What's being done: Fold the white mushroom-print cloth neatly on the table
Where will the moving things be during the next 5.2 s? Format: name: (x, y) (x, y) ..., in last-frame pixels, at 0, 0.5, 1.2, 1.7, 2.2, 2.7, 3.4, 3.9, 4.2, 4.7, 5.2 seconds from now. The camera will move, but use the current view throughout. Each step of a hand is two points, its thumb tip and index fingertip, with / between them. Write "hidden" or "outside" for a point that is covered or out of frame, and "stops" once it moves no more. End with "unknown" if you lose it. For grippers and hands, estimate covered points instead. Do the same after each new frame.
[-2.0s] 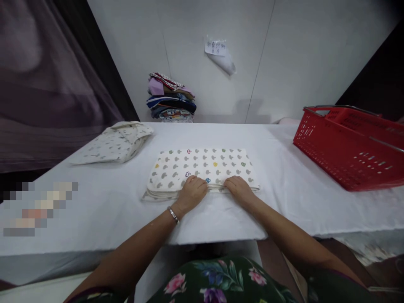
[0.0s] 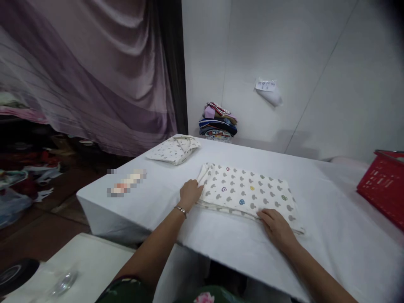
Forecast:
white mushroom-print cloth: (247, 191) (248, 191) (247, 190) (248, 190) (240, 189) (238, 188) (236, 187) (237, 188) (237, 187) (238, 189) (242, 190)
left hand: (202, 186)/(198, 186) (208, 184)/(205, 184) (204, 180)/(199, 179) (202, 187)/(196, 183) (196, 187)/(190, 184) (209, 191)/(209, 182) (210, 188)/(209, 186) (209, 188)/(208, 189) (209, 190)/(207, 189) (200, 187)/(198, 185) (199, 188)/(195, 180)
right hand: (264, 219)/(256, 215) (263, 220)/(257, 215) (263, 220)/(258, 214) (263, 220)/(258, 215) (264, 218)/(257, 213) (278, 215)/(271, 211) (297, 207)/(302, 215) (293, 217)/(305, 227) (299, 213)/(304, 221) (298, 222)/(305, 230) (301, 217)/(304, 214)

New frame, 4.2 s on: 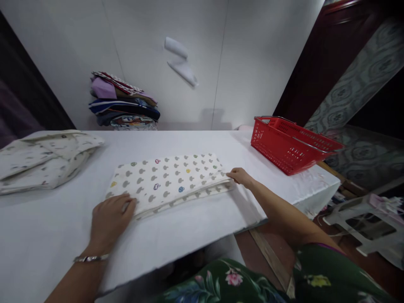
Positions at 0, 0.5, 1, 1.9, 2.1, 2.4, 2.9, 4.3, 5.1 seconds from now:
left hand: (133, 202)/(132, 201) (118, 204)/(115, 204) (116, 207)/(106, 199) (181, 204)/(182, 204) (180, 204)/(181, 205) (179, 205)/(181, 201) (178, 202)/(181, 200) (184, 197)/(184, 201) (184, 201)/(186, 202)
right hand: (226, 177)/(230, 181) (227, 184)/(232, 187) (228, 179)/(229, 175) (211, 194)/(206, 194) (212, 194)/(206, 194) (210, 195)/(206, 195) (210, 192)/(208, 196) (206, 197)/(201, 193) (207, 195)/(203, 197)

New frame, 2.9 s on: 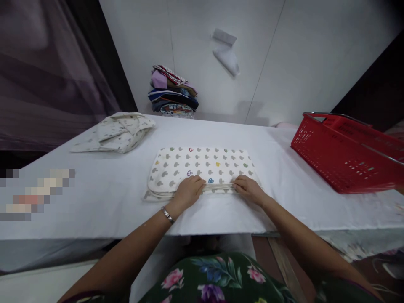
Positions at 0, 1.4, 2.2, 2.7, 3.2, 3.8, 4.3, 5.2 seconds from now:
left hand: (204, 185)/(206, 184) (210, 183)/(209, 186) (209, 186)/(211, 187) (208, 188)/(209, 191) (209, 184)/(209, 187) (205, 184)/(211, 184) (208, 188)/(212, 188) (213, 190)/(211, 189)
right hand: (234, 185)/(232, 188) (230, 188)/(225, 183) stops

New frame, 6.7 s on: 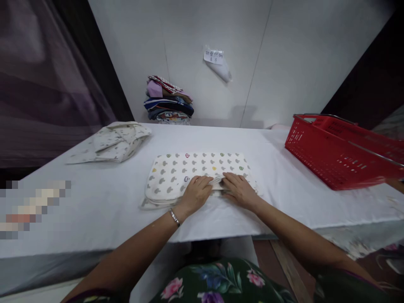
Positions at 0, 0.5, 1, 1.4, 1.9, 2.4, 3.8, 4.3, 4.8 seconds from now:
right hand: (225, 194)/(221, 182) (226, 194)/(222, 190) (226, 197)/(221, 188) (226, 193)/(223, 189) (232, 188)/(228, 189) (232, 191)/(228, 191) (234, 193)/(228, 189) (244, 190)/(238, 183) (257, 186)/(252, 185)

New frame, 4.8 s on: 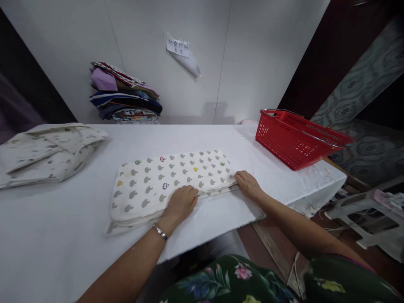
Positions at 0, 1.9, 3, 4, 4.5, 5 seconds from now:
white mushroom-print cloth: (177, 180) (189, 182) (187, 186) (185, 189) (187, 187) (187, 186)
left hand: (194, 197)/(197, 195) (156, 213)/(159, 210) (96, 241)/(103, 226) (119, 231)/(120, 234) (120, 229)/(123, 229) (116, 231)/(121, 231)
right hand: (239, 181)/(234, 180) (212, 201)/(206, 188) (200, 198)/(195, 185) (132, 215)/(135, 220) (138, 216)/(128, 216) (130, 231)/(130, 229)

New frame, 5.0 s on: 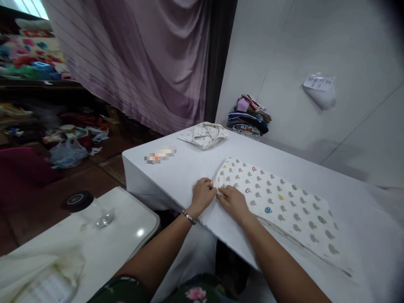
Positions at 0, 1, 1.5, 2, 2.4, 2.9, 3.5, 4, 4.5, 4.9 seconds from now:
white mushroom-print cloth: (270, 200) (271, 200) (269, 198) (267, 195) (262, 193) (257, 193) (258, 193) (257, 193) (259, 194) (263, 196)
left hand: (213, 189)/(214, 191) (214, 185)/(209, 184) (213, 184)/(211, 180) (211, 184)/(211, 177) (212, 182)/(210, 176) (215, 181)/(210, 175) (213, 181)/(210, 175) (213, 181)/(210, 176) (213, 182)/(210, 176) (211, 183)/(212, 178)
right hand: (219, 196)/(218, 194) (218, 198)/(217, 196) (231, 174)/(229, 166) (221, 175)/(224, 168) (228, 169)/(231, 164) (260, 177)/(263, 171) (313, 195)/(320, 203) (319, 194)/(324, 197) (312, 191)/(321, 187) (283, 190)/(286, 184)

